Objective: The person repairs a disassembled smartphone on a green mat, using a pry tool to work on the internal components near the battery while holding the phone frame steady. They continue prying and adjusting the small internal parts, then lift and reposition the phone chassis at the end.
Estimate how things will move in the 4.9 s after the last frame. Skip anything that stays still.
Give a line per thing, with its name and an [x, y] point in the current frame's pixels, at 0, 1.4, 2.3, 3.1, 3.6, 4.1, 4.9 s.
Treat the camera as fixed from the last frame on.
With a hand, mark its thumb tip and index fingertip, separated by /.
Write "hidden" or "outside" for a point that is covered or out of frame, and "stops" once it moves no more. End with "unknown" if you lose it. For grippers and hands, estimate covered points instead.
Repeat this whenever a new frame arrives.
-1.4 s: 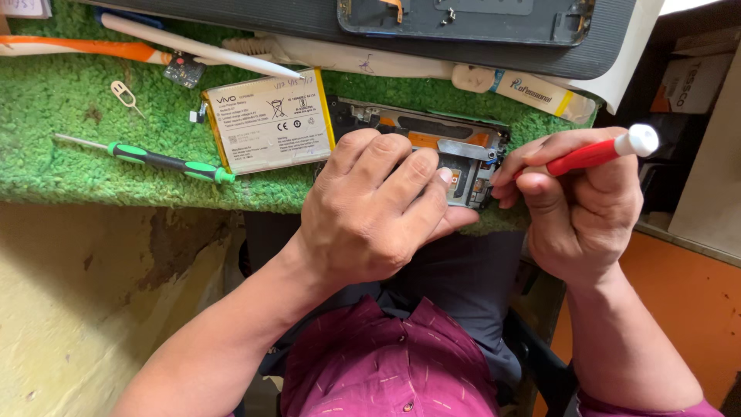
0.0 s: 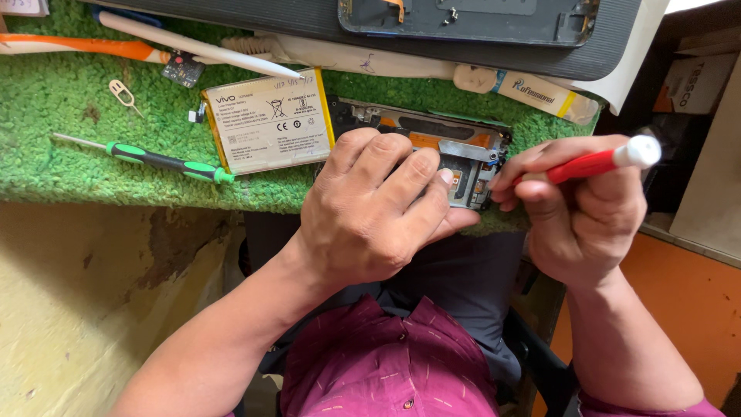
red screwdriver with white cap: [582, 167] [590, 176] [585, 199] [588, 200] [590, 202] [591, 204] [585, 208]
right hand: [527, 177]/[550, 157] [531, 184]/[554, 163] [527, 195]/[546, 175] [535, 199]/[550, 178] [533, 198]/[551, 174] [535, 204]/[555, 177] [528, 201]/[548, 178]

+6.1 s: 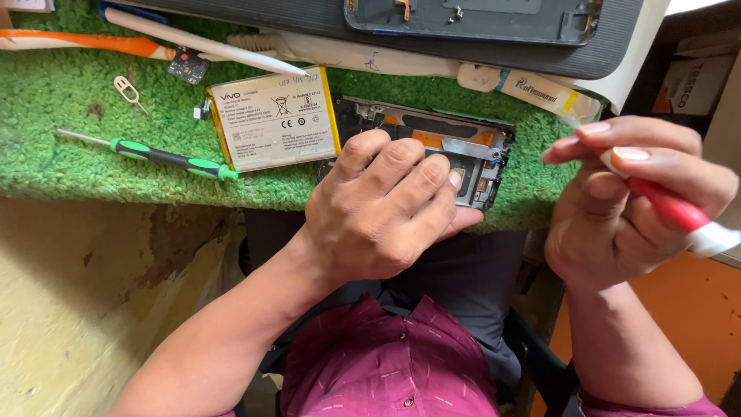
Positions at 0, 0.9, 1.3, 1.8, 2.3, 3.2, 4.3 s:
red screwdriver with white cap: [660, 199] [489, 107] stops
flat metal pry tool: [470, 148] [468, 147] [509, 139] [502, 180] stops
right hand: [601, 178]/[629, 157] [476, 160]/[486, 140] [516, 129]/[527, 126] [506, 184]/[515, 165] [508, 183]/[508, 169] stops

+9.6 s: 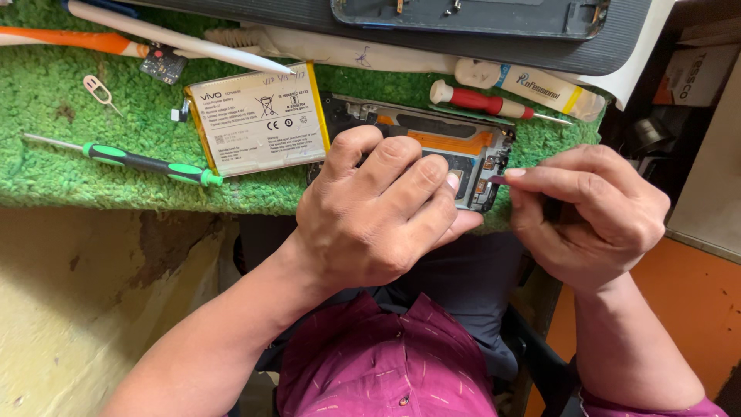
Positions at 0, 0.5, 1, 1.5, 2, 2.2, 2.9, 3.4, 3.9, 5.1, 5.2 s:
flat metal pry tool: [506, 182] [492, 202] stops
right hand: [512, 175]/[520, 164] [495, 199]/[497, 193] [480, 213]/[489, 203] stops

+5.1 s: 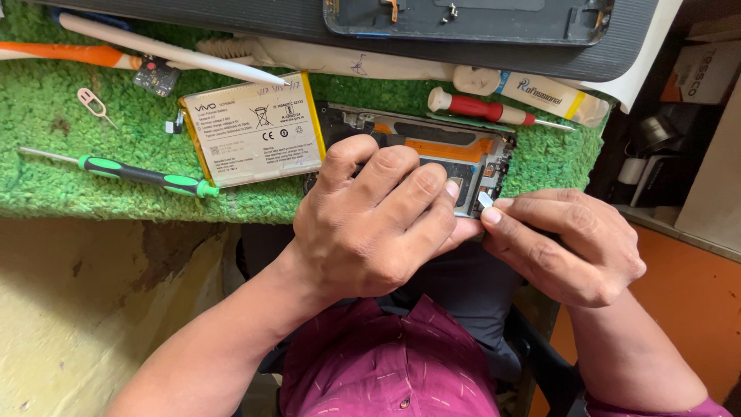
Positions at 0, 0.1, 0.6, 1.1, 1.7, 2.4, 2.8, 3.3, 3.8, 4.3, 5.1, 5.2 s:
flat metal pry tool: [490, 205] [490, 203] [490, 204] [490, 203] [490, 212] [490, 214] [489, 213] [489, 214] [492, 210] [530, 200] [504, 194] [501, 195]
right hand: [479, 216]/[491, 204] [480, 217]/[494, 207] [481, 218]/[493, 206] [481, 218]/[493, 206] [481, 225]/[495, 214] [479, 226]/[492, 214] [479, 225]/[492, 213] [480, 227]/[492, 214] [482, 221]/[495, 210] [515, 192]/[546, 179] [509, 191]/[523, 178] [508, 187]/[518, 179]

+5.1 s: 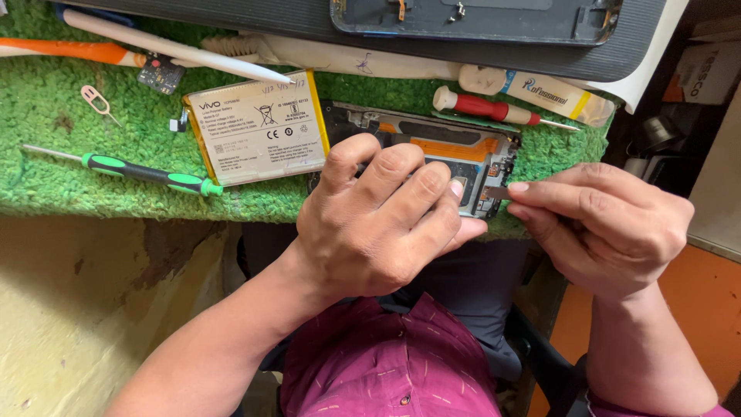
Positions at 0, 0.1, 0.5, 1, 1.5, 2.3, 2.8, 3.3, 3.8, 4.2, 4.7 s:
right hand: [512, 191]/[526, 177] [511, 187]/[522, 178] [511, 192]/[522, 187] [511, 197]/[524, 190] [504, 196]/[521, 196] stops

